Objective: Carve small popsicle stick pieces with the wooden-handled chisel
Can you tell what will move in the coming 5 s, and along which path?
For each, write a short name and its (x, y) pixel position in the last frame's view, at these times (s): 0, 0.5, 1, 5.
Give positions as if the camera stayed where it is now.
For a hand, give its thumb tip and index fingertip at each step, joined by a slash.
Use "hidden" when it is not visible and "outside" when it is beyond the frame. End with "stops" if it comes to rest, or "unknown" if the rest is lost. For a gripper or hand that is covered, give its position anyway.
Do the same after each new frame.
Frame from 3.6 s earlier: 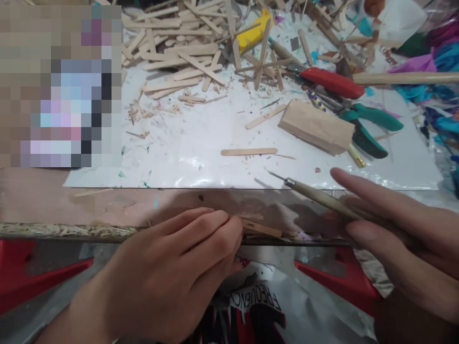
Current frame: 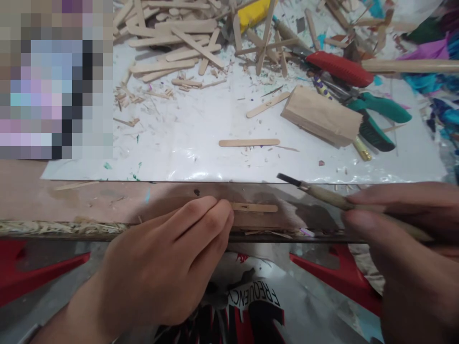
wooden-handled chisel: hidden hidden (327, 203) (343, 253)

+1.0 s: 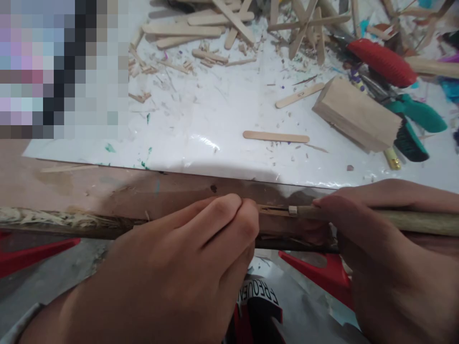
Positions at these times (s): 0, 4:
wooden-handled chisel: (384, 219) (394, 279)
right hand: (312, 193)/(318, 207) (327, 244)/(313, 220)

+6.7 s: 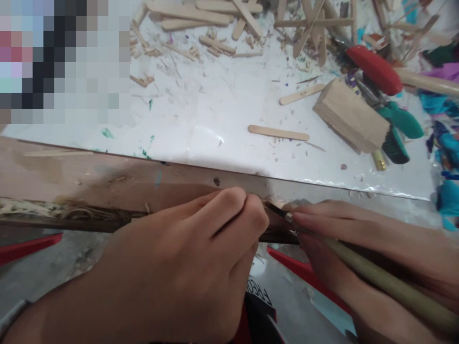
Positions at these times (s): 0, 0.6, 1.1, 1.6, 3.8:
wooden-handled chisel: hidden (362, 261) (364, 262) (363, 262) (379, 275)

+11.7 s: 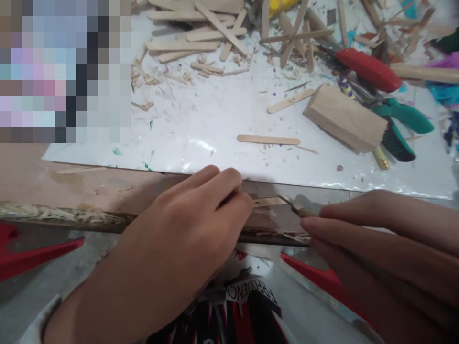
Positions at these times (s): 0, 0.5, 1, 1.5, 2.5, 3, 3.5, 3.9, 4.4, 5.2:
wooden-handled chisel: hidden hidden (375, 224) (373, 222) (385, 216) (415, 223) outside (407, 225) (366, 226) (346, 227)
notched popsicle stick: (258, 203) (255, 198) (266, 195) (285, 192) (266, 209) (276, 219) (365, 154) (311, 177) (291, 180) (269, 179)
left hand: (236, 209)/(246, 217) (230, 199)/(242, 205) (237, 202)/(248, 213) (247, 205)/(242, 218) (260, 208)/(236, 224) (256, 221)/(251, 241) (353, 191)/(353, 208) (280, 200)/(309, 207) (286, 191)/(294, 188) (272, 190)/(279, 207)

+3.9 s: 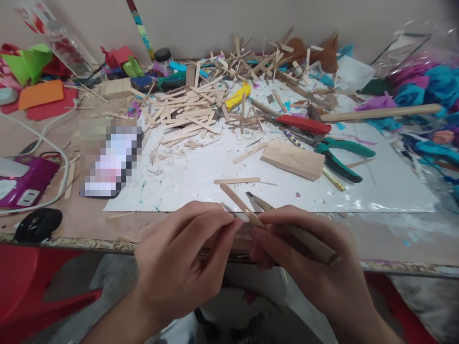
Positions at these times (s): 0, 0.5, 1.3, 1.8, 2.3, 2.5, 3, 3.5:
wooden-handled chisel: (293, 229) (285, 234) (276, 237) (294, 231) (282, 236) (300, 218) (280, 193) (259, 166)
notched popsicle stick: (242, 205) (237, 208) (226, 209) (242, 203) (233, 224) (217, 228) (244, 139) (238, 113)
plain popsicle stick: (237, 181) (237, 181) (237, 181) (237, 181) (237, 181) (237, 181) (244, 181) (256, 141)
left hand: (226, 221)/(234, 222) (231, 215)/(236, 213) (225, 215)/(231, 226) (207, 213)/(208, 222) (214, 221)/(223, 218) (198, 215)/(201, 232) (220, 143)/(230, 172) (221, 128)/(226, 155)
right hand: (256, 233)/(253, 223) (248, 238)/(246, 230) (246, 239)/(236, 231) (255, 226)/(254, 224) (249, 238)/(247, 241) (269, 223)/(258, 209) (247, 177)/(248, 183) (254, 156)/(258, 170)

